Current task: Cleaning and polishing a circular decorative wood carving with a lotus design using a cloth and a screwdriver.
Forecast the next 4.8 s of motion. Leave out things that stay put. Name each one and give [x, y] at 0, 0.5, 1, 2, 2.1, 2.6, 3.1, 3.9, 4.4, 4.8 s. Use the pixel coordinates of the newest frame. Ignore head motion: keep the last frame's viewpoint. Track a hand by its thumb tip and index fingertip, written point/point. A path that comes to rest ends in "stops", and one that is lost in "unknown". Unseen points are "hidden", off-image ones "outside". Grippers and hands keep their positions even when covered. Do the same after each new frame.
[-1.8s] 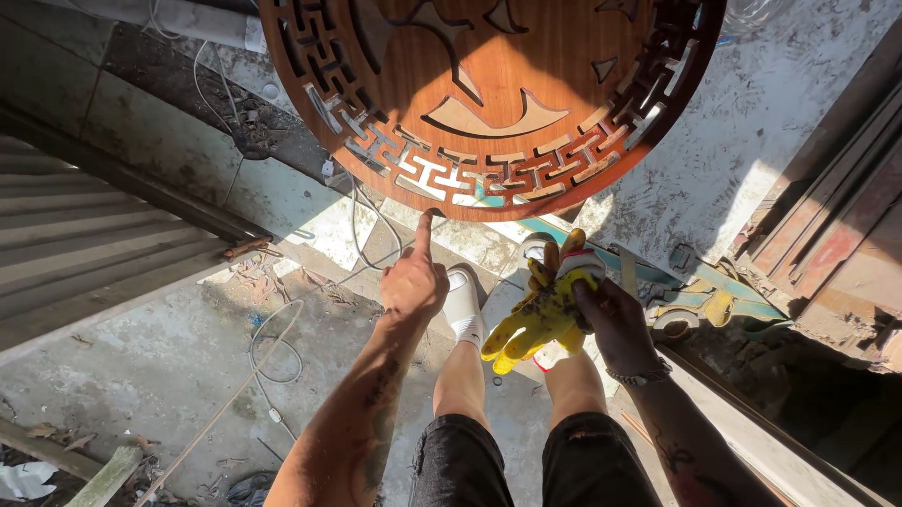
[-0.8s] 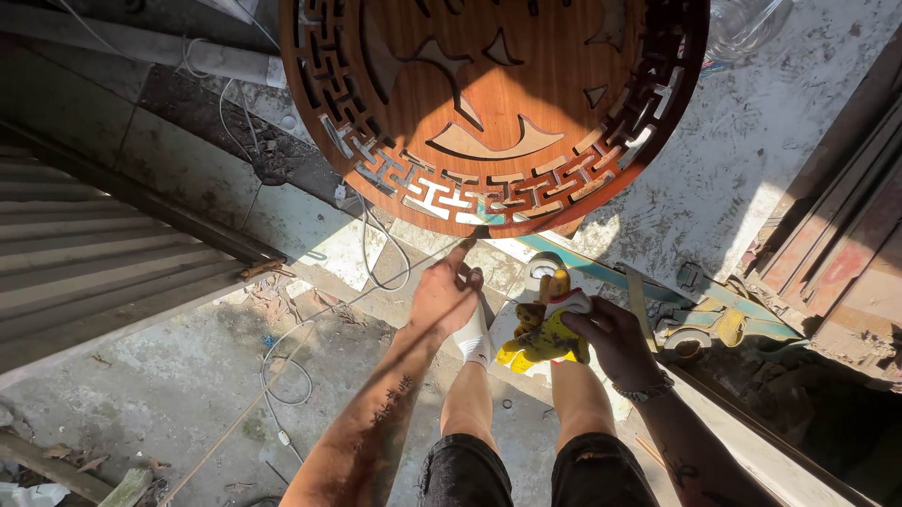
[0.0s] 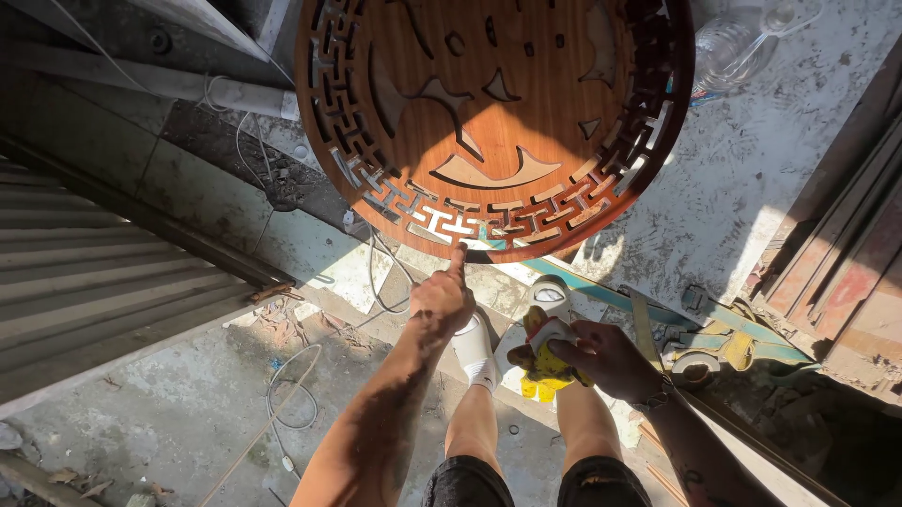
pair of yellow work gloves: [547, 358] [557, 376] [570, 372] [650, 375] [646, 374] [650, 375] [701, 371] outside outside outside
left hand: [472, 276]/[454, 266] [469, 228]/[466, 189] [497, 255]/[494, 225] [526, 307]/[491, 263] [533, 306]/[500, 262] [536, 311]/[511, 258] [571, 316]/[555, 266] [631, 284]/[603, 264] outside unknown
right hand: [558, 350]/[555, 345] [572, 369]/[571, 368] [582, 365]/[584, 371] [663, 365]/[668, 371] [662, 364]/[671, 371] [670, 364]/[665, 366] [718, 362]/[720, 370] outside outside outside

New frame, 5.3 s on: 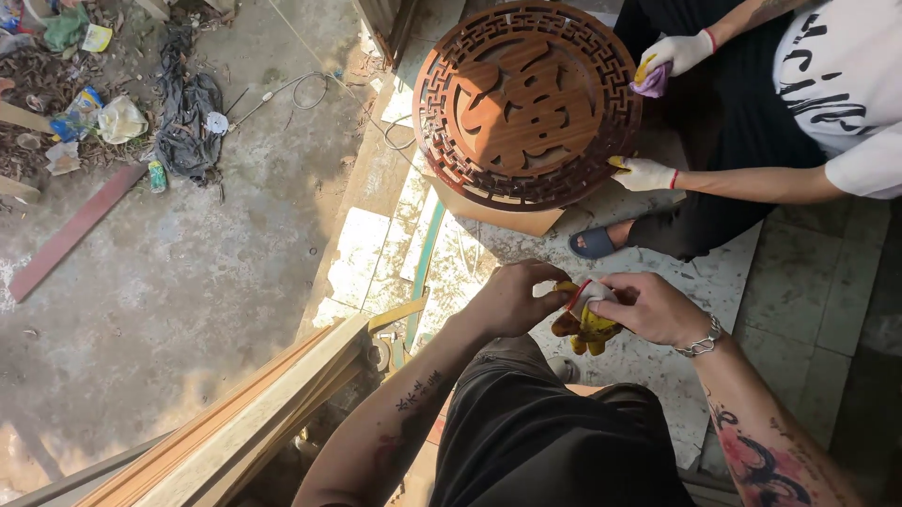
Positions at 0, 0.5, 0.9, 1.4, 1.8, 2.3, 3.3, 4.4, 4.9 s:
pair of yellow work gloves: [585, 317] outside outside outside outside outside outside outside outside
left hand: [563, 298]/[566, 281] outside outside outside outside outside outside outside outside
right hand: [593, 304]/[593, 292] outside outside outside outside outside outside outside outside

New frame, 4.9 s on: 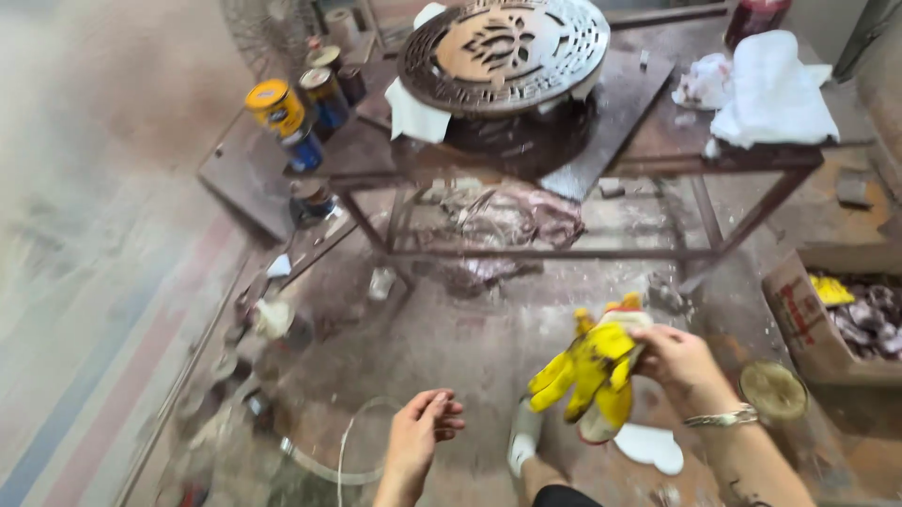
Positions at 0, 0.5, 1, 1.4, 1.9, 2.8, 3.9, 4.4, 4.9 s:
pair of yellow work gloves: [595, 369] [651, 148] [653, 57] stops
round wooden lotus carving: [503, 51] [503, 51] [503, 51] [503, 51] [503, 51] [503, 51] [503, 51] [503, 51] [506, 73]
left hand: [438, 401]/[453, 396] [384, 228]/[394, 229] [371, 113]/[378, 116] [371, 109]/[376, 112] [375, 111]/[379, 114] [434, 79]/[421, 66] [452, 76]/[443, 70] [445, 65]/[439, 61] [400, 60]/[401, 83]
right hand: [640, 334]/[629, 334] [707, 108]/[711, 125] [618, 97]/[613, 103] [609, 69]/[619, 74] [588, 78]/[602, 51] [570, 61]/[588, 44] [499, 57]/[513, 44] [516, 45]/[528, 34] [619, 47]/[617, 77]

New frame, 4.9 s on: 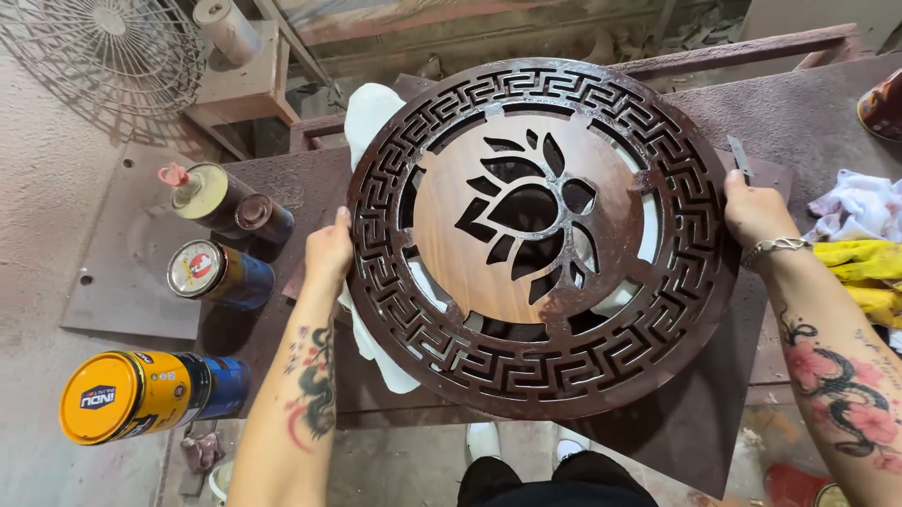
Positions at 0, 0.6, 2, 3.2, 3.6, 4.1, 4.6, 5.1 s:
pair of yellow work gloves: [863, 279] [863, 279] [863, 279] [841, 280] [894, 127] [774, 140] stops
round wooden lotus carving: [538, 228] [518, 70] [515, 262] [509, 250] stops
crumpled stained white cloth: [850, 207] [850, 207] [850, 207] [850, 207] [850, 207] [826, 229] outside outside
left hand: [341, 211]/[350, 234] [150, 102]/[201, 154] [331, 231]/[348, 232] [640, 332]/[627, 294] [642, 303]/[717, 293] [684, 365]/[751, 339] [713, 384]/[743, 368] [715, 404]/[713, 376]
right hand: [738, 175]/[724, 212] outside [718, 195]/[687, 184] outside outside [833, 259]/[852, 227] outside outside

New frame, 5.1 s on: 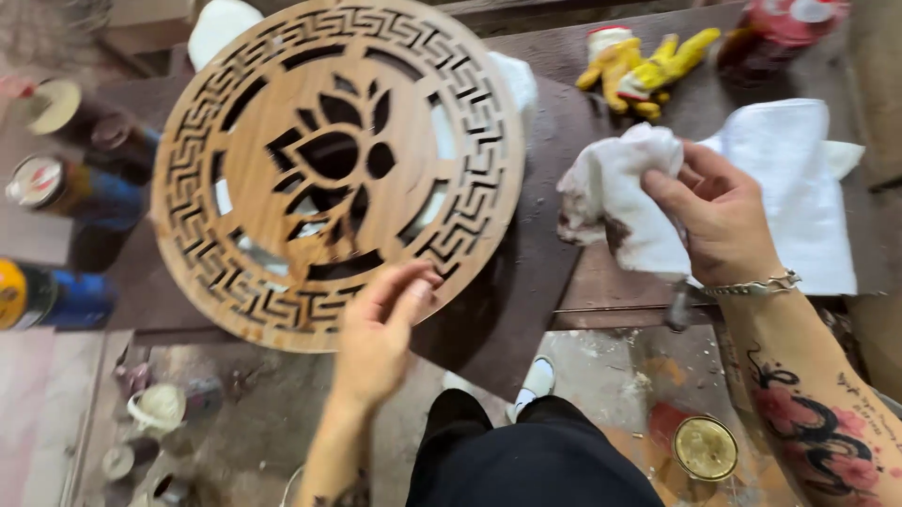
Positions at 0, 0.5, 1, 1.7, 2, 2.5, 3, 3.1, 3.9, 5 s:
crumpled stained white cloth: [624, 194] [422, 181] [429, 176] [434, 175] [437, 172] [434, 222] [429, 189] [427, 171] [436, 169] [399, 132]
left hand: [420, 291]/[431, 270] [269, 198]/[270, 162] [320, 145]/[317, 104] [339, 133]/[352, 117] stops
right hand: [657, 186]/[657, 142] [399, 210]/[393, 188] [426, 171]/[420, 160] [436, 154]/[438, 148] [442, 154]/[444, 156] [446, 204]/[446, 199] [442, 168]/[442, 164] [436, 159]/[436, 157] [444, 153]/[443, 151] [397, 112]/[396, 107]

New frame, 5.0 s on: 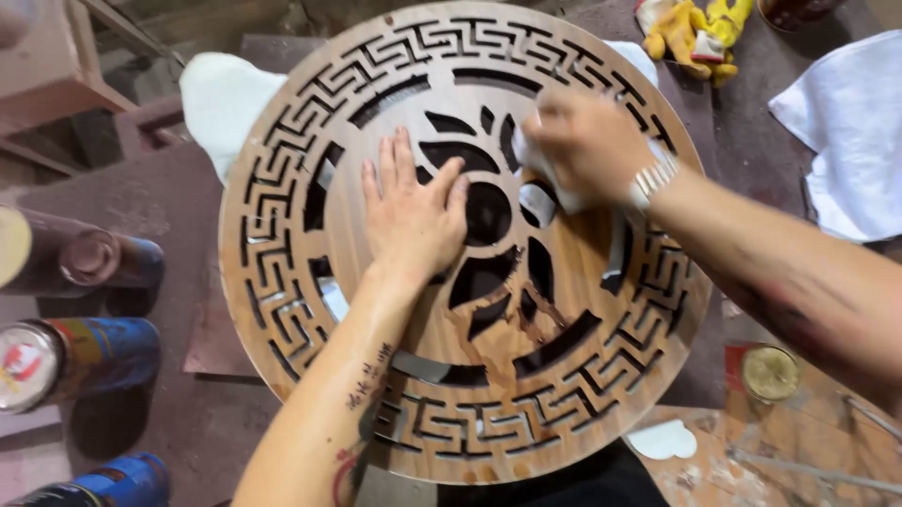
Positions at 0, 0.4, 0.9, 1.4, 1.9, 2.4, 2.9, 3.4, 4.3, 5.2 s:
crumpled stained white cloth: [550, 166] [549, 144] [578, 184] [561, 167] [531, 190] [514, 145] [523, 168] [534, 185] [542, 191] [551, 194]
right hand: [531, 142]/[533, 137] [539, 116]/[528, 117] [552, 164]/[549, 162] [537, 136]/[530, 141] [512, 165]/[513, 151] [506, 117]/[506, 107] [498, 122]/[510, 121] [514, 146]/[512, 153] [523, 150]/[519, 149] [525, 163]/[524, 156]

